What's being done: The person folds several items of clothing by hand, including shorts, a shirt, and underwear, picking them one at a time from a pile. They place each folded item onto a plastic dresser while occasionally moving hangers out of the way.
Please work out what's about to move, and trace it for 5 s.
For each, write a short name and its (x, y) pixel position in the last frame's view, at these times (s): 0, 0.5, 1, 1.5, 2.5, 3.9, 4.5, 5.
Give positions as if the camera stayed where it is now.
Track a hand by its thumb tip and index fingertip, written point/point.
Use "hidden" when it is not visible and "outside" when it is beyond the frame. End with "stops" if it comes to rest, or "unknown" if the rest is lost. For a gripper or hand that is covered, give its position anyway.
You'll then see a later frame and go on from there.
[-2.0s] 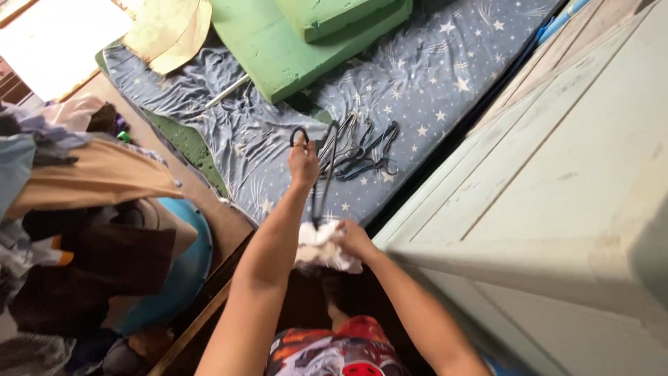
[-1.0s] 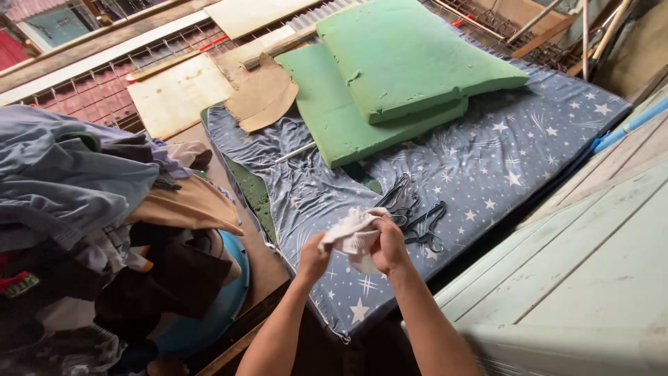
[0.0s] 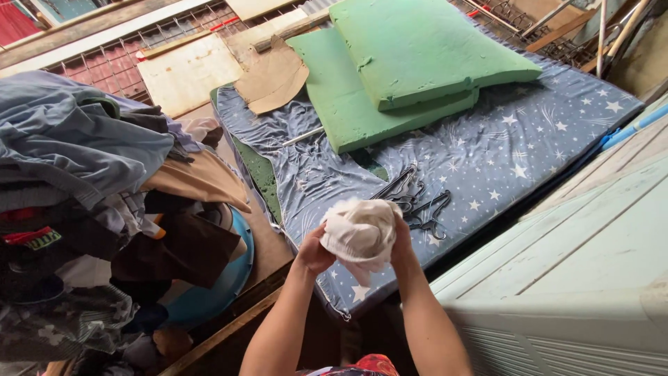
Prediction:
white shorts: (360, 236) (359, 252) (315, 200) (329, 239) (315, 222) (148, 328) hidden outside
left hand: (326, 223)/(345, 220) (336, 286)/(335, 293) (275, 214)/(272, 216) (295, 242)/(291, 235) (287, 206)/(276, 201) (107, 325)/(108, 308) unknown
right hand: (386, 218)/(368, 214) (391, 195)/(372, 201) (360, 208)/(356, 201) (365, 244)/(371, 225) (364, 192)/(366, 179) (176, 284)/(137, 244) unknown

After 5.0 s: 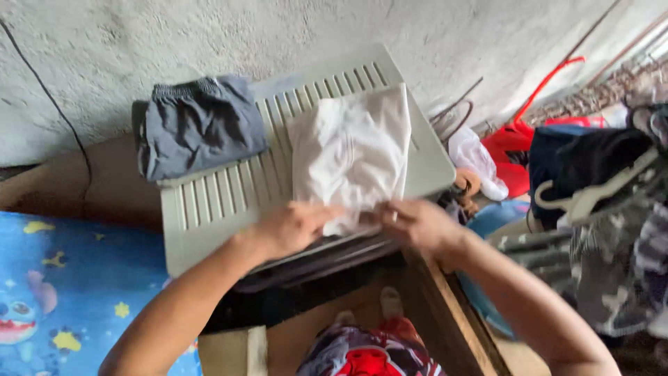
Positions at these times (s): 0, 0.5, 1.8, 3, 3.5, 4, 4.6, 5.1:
white shorts: (352, 157) (354, 149) (187, 120) (218, 105) hidden hidden hidden hidden
left hand: (320, 222)/(344, 204) (333, 127)/(297, 115) (191, 121)/(173, 90) (220, 96)/(190, 69) (620, 267)/outside outside outside outside
right hand: (387, 220)/(381, 212) (378, 144)/(372, 111) (195, 131)/(181, 98) (246, 156)/(247, 104) outside outside outside outside

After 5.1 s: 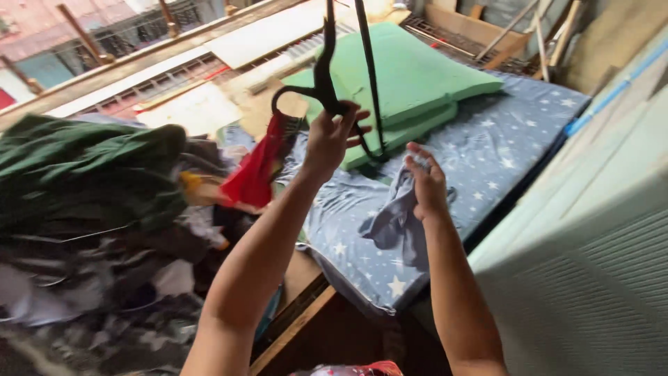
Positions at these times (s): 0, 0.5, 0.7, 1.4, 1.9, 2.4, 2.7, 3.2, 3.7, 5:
light blue shorts: (400, 214) (460, 194) (428, 191) (188, 235) (200, 215) (391, 199) (443, 190) (443, 205) (430, 179) (365, 194)
black plastic hanger: (344, 89) (444, 86) (407, 90) (270, 133) (258, 142) (368, 178) (406, 174) (413, 169) hidden hidden
red underwear with patterned waistband: (254, 172) (410, 124) (381, 131) (76, 197) (75, 202) stops
left hand: (349, 103)/(353, 102) (411, 147)/(409, 141) (391, 147)/(386, 146) (224, 185)/(217, 169) (248, 186)/(248, 174) (361, 182)/(360, 178) (391, 195)/(389, 190) (425, 188)/(420, 186) (417, 177)/(415, 168) (340, 191)/(342, 193)
right hand: (407, 154)/(413, 140) (435, 134)/(437, 133) (400, 131)/(398, 124) (11, 116)/(11, 129) (222, 185)/(205, 172) (406, 210)/(398, 197) (429, 226)/(420, 217) (450, 222)/(449, 208) (428, 159)/(428, 148) (389, 184)/(395, 185)

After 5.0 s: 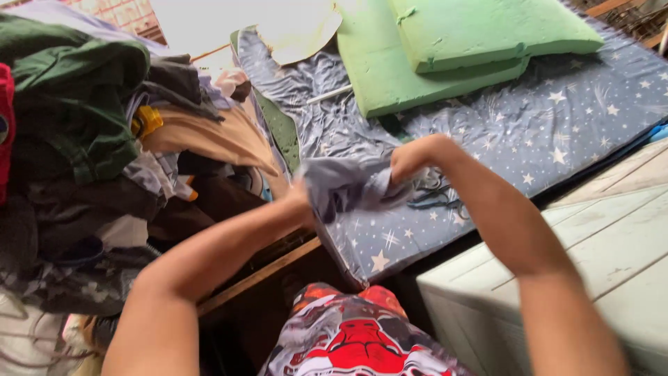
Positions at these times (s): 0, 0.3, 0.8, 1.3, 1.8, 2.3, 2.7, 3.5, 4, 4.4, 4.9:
light blue shorts: (350, 185) (334, 136) (358, 147) (377, 184) (356, 133) (368, 199) (390, 175) (374, 186) (355, 192) (350, 201) (318, 212)
left hand: (324, 172)/(328, 173) (284, 169)/(278, 148) (309, 136)/(303, 134) (333, 180)/(334, 174) (293, 119)/(280, 99) (315, 193)/(310, 171) (323, 183)/(335, 175) (343, 194)/(344, 194) (351, 188)/(357, 179) (340, 188)/(347, 176) (310, 188)/(312, 180)
right hand: (382, 180)/(389, 181) (402, 173)/(411, 160) (396, 149)/(420, 145) (427, 169)/(421, 155) (425, 147)/(424, 139) (429, 172)/(441, 161) (444, 153)/(443, 147) (414, 148)/(405, 130) (360, 174)/(353, 172) (361, 171)/(349, 165) (357, 215)/(344, 202)

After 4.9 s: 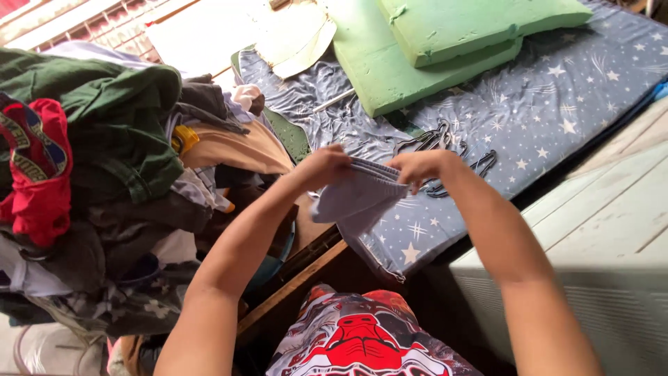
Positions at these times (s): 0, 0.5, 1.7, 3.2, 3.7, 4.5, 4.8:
light blue shorts: (358, 194) (377, 173) (367, 172) outside outside outside outside
left hand: (348, 172)/(348, 164) (362, 146)/(357, 142) (401, 150)/(378, 142) outside outside outside outside
right hand: (397, 191)/(381, 183) (410, 153)/(407, 162) (371, 142)/(391, 143) outside outside outside outside

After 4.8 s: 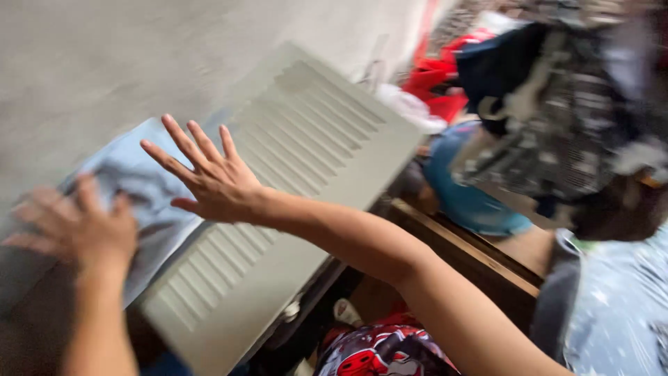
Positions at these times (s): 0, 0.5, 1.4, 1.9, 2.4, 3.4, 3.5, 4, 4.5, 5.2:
red underwear with patterned waistband: hidden outside outside outside (596, 252) (508, 257) (531, 255) (621, 295) (656, 289) (550, 233)
left hand: (124, 197)/(82, 175) (518, 105)/(515, 86) outside outside (587, 253)/(585, 246) (502, 251)/(498, 249) (524, 252)/(521, 251) (631, 311)/(634, 308) (615, 259)/(627, 270) (488, 245)/(476, 238)
right hand: (173, 206)/(145, 143) (579, 69)/(614, 26) outside outside (553, 274)/(553, 279) (555, 286)/(554, 283) (564, 286)/(562, 282) (616, 294)/(606, 290) outside (605, 263)/(592, 257)

